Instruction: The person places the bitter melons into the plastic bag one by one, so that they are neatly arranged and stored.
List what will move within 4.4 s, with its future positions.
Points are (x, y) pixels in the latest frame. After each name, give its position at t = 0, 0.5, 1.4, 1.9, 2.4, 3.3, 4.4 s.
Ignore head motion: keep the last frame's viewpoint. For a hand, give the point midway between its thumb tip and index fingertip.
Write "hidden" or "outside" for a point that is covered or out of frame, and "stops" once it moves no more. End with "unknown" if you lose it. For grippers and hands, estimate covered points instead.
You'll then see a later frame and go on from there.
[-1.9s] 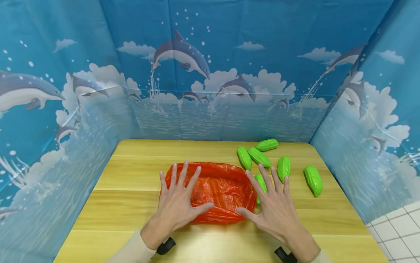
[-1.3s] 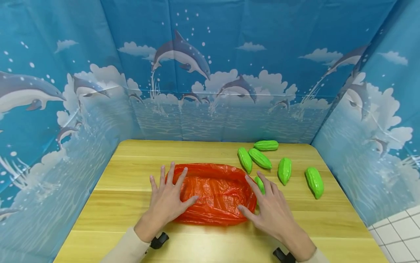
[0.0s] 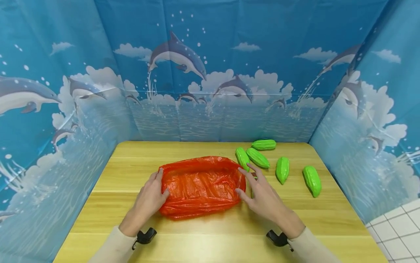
green bitter melon: (257, 187) (257, 187) (259, 186) (261, 186) (261, 181) (251, 170) (217, 170)
right hand: (244, 180) (261, 175) (262, 180) (264, 179) (264, 175) (255, 163) (220, 161)

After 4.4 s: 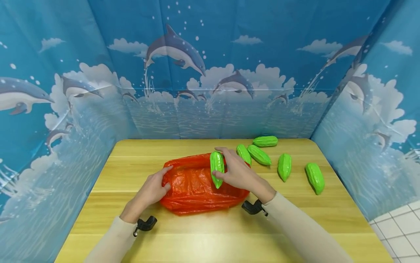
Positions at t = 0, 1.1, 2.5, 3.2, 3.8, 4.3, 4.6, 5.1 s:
green bitter melon: (217, 169) (191, 176) (178, 181) stops
right hand: (220, 160) (194, 168) (186, 174) (196, 174) (216, 171) (238, 155) (249, 149) (255, 146)

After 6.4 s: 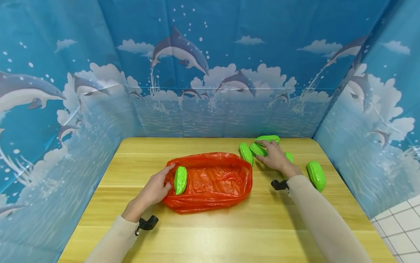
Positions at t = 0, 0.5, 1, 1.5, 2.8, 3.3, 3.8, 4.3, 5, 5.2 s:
green bitter melon: (260, 152) (260, 152) (258, 152) (257, 152) (253, 144) (252, 146) (247, 152) (240, 150) (226, 157) (222, 159)
right hand: (262, 149) (263, 149) (261, 148) (261, 149) (261, 140) (260, 141) (252, 143) (246, 142) (232, 147) (229, 149)

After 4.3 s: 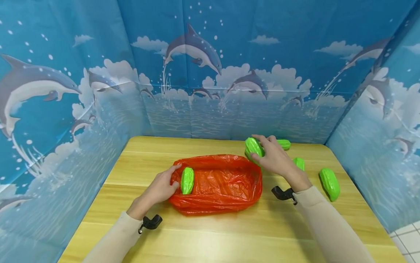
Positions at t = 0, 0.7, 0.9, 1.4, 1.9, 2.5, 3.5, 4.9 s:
green bitter melon: (255, 150) (241, 156) (237, 159) (226, 164) (216, 169) (209, 174) (204, 177) (202, 180)
right hand: (257, 145) (242, 149) (239, 151) (229, 154) (219, 158) (212, 164) (208, 167) (218, 163)

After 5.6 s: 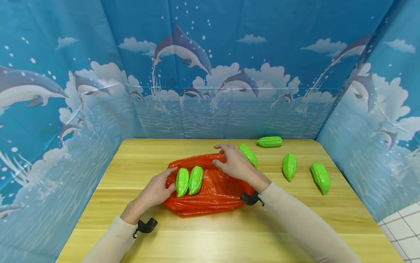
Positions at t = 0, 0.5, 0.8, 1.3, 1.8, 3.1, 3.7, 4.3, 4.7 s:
green bitter melon: (248, 155) (248, 155) (248, 155) (248, 155) (248, 155) (248, 155) (250, 154) (255, 151) (255, 148)
right hand: (220, 155) (226, 150) (231, 148) (241, 145) (249, 145) (249, 148) (251, 146) (255, 144) (256, 141)

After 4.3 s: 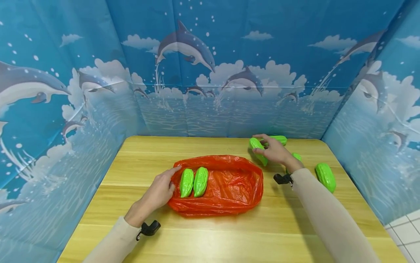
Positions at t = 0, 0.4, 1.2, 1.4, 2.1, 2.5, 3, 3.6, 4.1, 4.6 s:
green bitter melon: (259, 151) (259, 148) (258, 145) (255, 146) (243, 156) (235, 159) (228, 165) (222, 171) (219, 175) (216, 176)
left hand: (184, 175) (186, 177) (186, 179) (187, 179) (188, 180) stops
right hand: (259, 143) (260, 140) (258, 135) (256, 137) (243, 145) (236, 149) (229, 155) (223, 160) (220, 163) (220, 166)

